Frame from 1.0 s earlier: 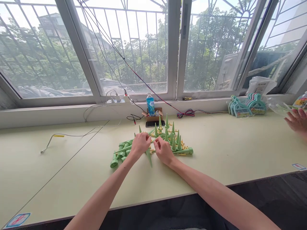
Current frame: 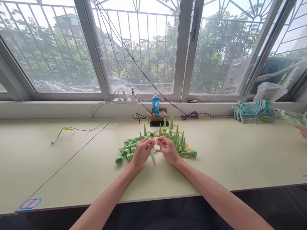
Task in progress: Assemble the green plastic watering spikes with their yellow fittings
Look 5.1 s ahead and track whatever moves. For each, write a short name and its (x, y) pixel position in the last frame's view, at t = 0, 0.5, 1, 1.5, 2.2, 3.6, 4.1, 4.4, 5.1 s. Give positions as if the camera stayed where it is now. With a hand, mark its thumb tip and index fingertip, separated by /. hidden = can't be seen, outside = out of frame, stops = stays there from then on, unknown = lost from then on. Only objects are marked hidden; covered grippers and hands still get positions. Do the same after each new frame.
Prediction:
green plastic watering spike: (153, 156) (153, 156) (153, 156) (152, 157) (151, 153) (150, 150) (152, 149) stops
left hand: (154, 143)/(156, 145) (153, 143)/(155, 145) (152, 144)/(151, 147) (152, 146)/(152, 146) (152, 142)/(152, 143) (150, 141)/(149, 142) (151, 141)/(151, 142) stops

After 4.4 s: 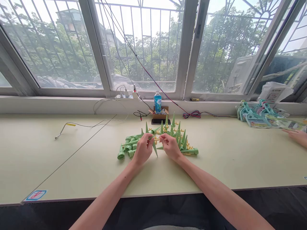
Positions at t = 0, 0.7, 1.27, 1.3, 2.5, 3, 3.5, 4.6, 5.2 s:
left hand: (153, 139)/(153, 139) (154, 139)/(154, 139) (154, 139)/(153, 139) (154, 139)/(153, 139) (158, 144)/(155, 138) stops
right hand: (161, 138)/(159, 141) (160, 138)/(159, 141) (159, 139)/(157, 141) (159, 139)/(157, 141) (160, 137)/(162, 145) (160, 136)/(163, 146) (162, 135)/(163, 147) (161, 135)/(164, 146) (160, 137)/(161, 142)

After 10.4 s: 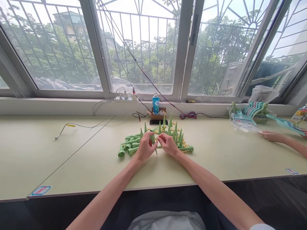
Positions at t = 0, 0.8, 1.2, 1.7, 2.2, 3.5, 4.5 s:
right hand: (158, 138)/(159, 141) (159, 137)/(160, 142) (159, 138)/(159, 141) (159, 137)/(162, 143) (159, 136)/(162, 143) (160, 136)/(163, 143) (162, 132)/(164, 141)

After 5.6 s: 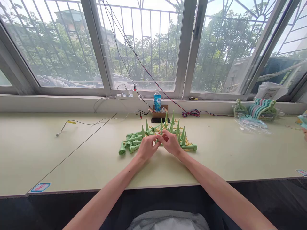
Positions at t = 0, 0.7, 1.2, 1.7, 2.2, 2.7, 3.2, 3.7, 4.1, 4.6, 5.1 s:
green plastic watering spike: (159, 139) (162, 138) (164, 136) (155, 126) (146, 116) (146, 119) stops
left hand: (160, 141)/(161, 142) (163, 143)/(160, 141) (164, 149)/(159, 155) (164, 150)/(160, 156) (165, 151)/(160, 156) (165, 150)/(160, 156) (164, 151)/(161, 157) (164, 151)/(162, 156) (164, 151)/(160, 156) (163, 144)/(159, 152) (157, 135)/(155, 136)
right hand: (158, 136)/(159, 137) (162, 134)/(164, 138) (164, 134)/(164, 135) (154, 125)/(157, 129) (146, 109)/(147, 112) (145, 114)/(146, 117) (149, 128)/(149, 129) (151, 134)/(150, 133) (153, 132)/(152, 133) (158, 125)/(157, 127) (158, 129)/(160, 132)

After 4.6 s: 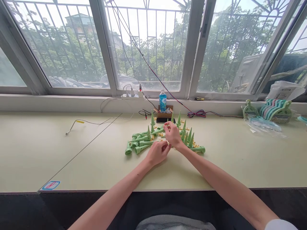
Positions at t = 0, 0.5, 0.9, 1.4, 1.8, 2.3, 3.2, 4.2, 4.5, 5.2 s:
green plastic watering spike: (159, 131) (161, 134) (158, 133) (157, 135) (159, 138) (159, 139) (158, 139) (158, 138) stops
left hand: (170, 145)/(165, 153) (164, 136)/(161, 136) (161, 133)/(161, 135) (161, 133)/(161, 135) (162, 133)/(160, 139) (162, 133)/(159, 142) (161, 133)/(159, 139) stops
right hand: (164, 125)/(163, 127) (164, 129)/(166, 132) (165, 129)/(166, 132) (168, 133)/(165, 133) (169, 140)/(166, 138) (166, 138)/(164, 136) (164, 133)/(163, 134) stops

